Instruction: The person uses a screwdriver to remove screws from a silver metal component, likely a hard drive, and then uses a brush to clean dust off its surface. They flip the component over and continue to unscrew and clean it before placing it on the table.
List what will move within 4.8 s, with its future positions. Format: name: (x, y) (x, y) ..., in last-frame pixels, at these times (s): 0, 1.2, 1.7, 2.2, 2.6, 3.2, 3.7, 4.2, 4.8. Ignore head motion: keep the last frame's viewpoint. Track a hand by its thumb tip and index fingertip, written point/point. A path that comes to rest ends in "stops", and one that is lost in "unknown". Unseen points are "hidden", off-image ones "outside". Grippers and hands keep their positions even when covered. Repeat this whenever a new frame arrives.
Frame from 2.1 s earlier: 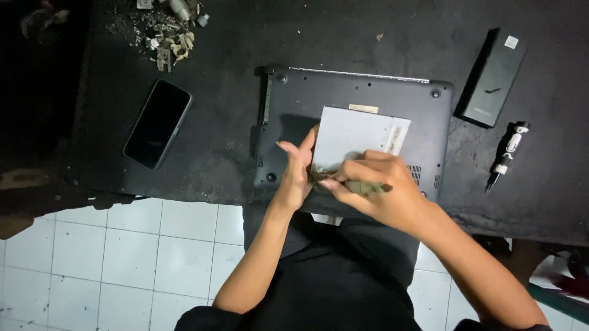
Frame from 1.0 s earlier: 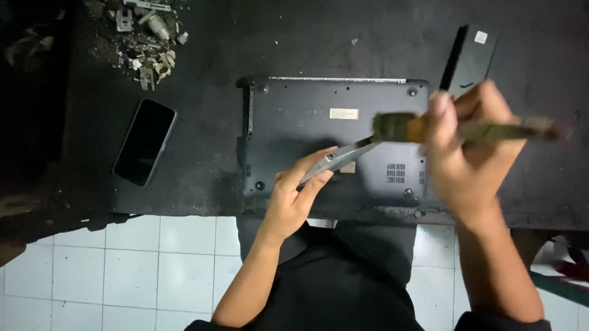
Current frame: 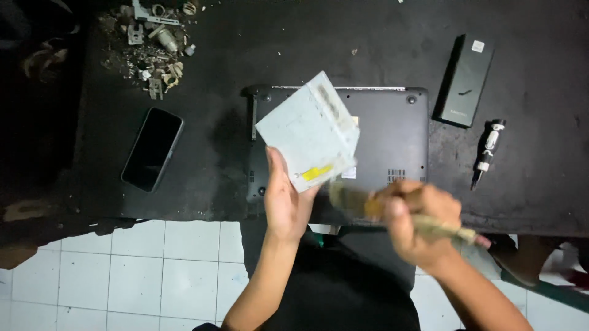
silver optical disc drive: (308, 131) (315, 164) (341, 147) (340, 154) (332, 141) stops
wooden-handled paintbrush: (403, 215) (538, 144) (509, 145) (503, 141) stops
black and white screwdriver: (488, 152) (488, 152) (488, 152) (472, 174) (377, 181) (409, 103) (403, 116) stops
left hand: (264, 144)/(292, 126) (300, 168)/(291, 147) (339, 162)/(335, 144) (337, 158)/(333, 150) (329, 142)/(325, 137) (322, 143)/(321, 142) (326, 146)/(324, 142) stops
right hand: (388, 192)/(395, 210) (514, 125)/(543, 142) (477, 150)/(500, 170) (463, 171)/(460, 173) (365, 187)/(381, 179) (428, 133)/(408, 134) (408, 145)/(404, 143) (400, 144)/(402, 144) (400, 146)/(402, 144)

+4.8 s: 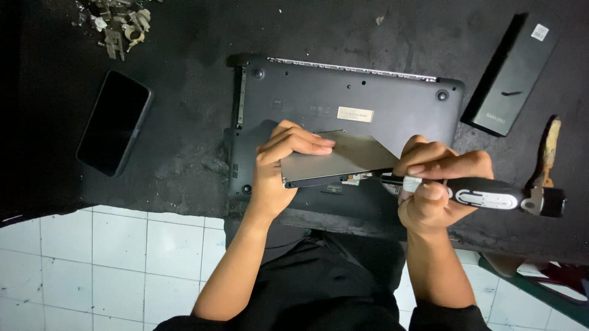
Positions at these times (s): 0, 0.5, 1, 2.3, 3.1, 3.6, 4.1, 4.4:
right hand: (433, 185)/(432, 175) (435, 183)/(436, 174) (434, 186)/(433, 173) (434, 187)/(439, 172) (434, 181)/(444, 172) stops

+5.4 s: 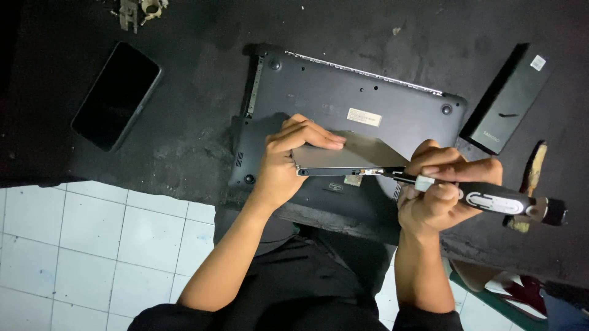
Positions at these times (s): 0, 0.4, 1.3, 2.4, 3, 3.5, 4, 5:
black and white screwdriver: (470, 193) (470, 193) (470, 193) (471, 183) stops
right hand: (446, 179)/(449, 176) (446, 178)/(450, 176) (445, 181)/(450, 176) (460, 193)/(444, 166) (455, 186)/(444, 168) (453, 181)/(445, 166) stops

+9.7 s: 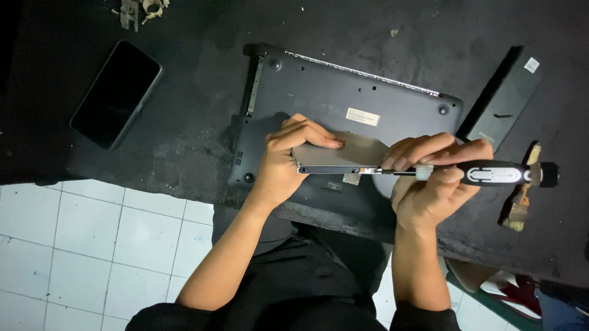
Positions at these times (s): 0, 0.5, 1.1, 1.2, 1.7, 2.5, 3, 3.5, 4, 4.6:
silver optical disc drive: (343, 153) (343, 153) (342, 152) (342, 153) (342, 153) (343, 152) (343, 152) (330, 139) (368, 128) (367, 121)
black and white screwdriver: (466, 173) (466, 175) (466, 173) (467, 174) (466, 173) (466, 173) (467, 172) (527, 153) (440, 131) (443, 127)
left hand: (345, 164)/(337, 147) (345, 164)/(337, 147) (344, 163)/(337, 147) (345, 164)/(337, 148) (345, 166)/(338, 147) (344, 161)/(337, 146) (342, 162)/(338, 147) (328, 144)/(321, 133) (344, 93)/(358, 84) (355, 74)/(346, 76)
right hand: (453, 173)/(439, 162) (449, 171)/(443, 164) (450, 171)/(442, 163) (450, 171)/(441, 162) (448, 171)/(440, 162) (450, 169)/(440, 161) (451, 170)/(442, 159) (500, 138)/(497, 136) (420, 112)/(404, 110) (417, 107)/(404, 133)

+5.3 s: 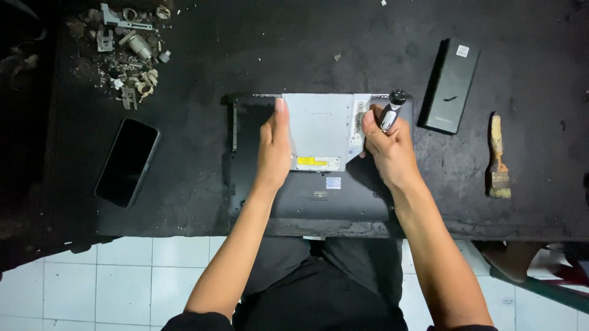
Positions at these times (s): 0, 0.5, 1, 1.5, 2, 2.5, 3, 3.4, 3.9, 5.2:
silver optical disc drive: (324, 131) (323, 127) (316, 125) (326, 127) (341, 124) (337, 127) (326, 133) (326, 133) (326, 134) (330, 130)
black and white screwdriver: (387, 120) (392, 116) (398, 123) (386, 141) (408, 138) (399, 143) (381, 146) (382, 146) (383, 146) (370, 150)
left hand: (292, 93)/(297, 98) (279, 96)/(287, 103) (273, 102)/(285, 88) (272, 109)/(298, 107) (326, 133)/(316, 115) (332, 139)/(322, 120) (336, 147)/(322, 137) (333, 146)/(323, 138) (333, 146)/(325, 139) (321, 132)/(318, 123)
right hand: (363, 110)/(364, 135) (375, 104)/(360, 120) (372, 114)/(380, 86) (358, 125)/(359, 120) (377, 116)/(381, 115) (352, 122)/(362, 116) (342, 126)/(343, 124) (344, 124)/(343, 123) (347, 127)/(346, 125) (340, 126)/(354, 119)

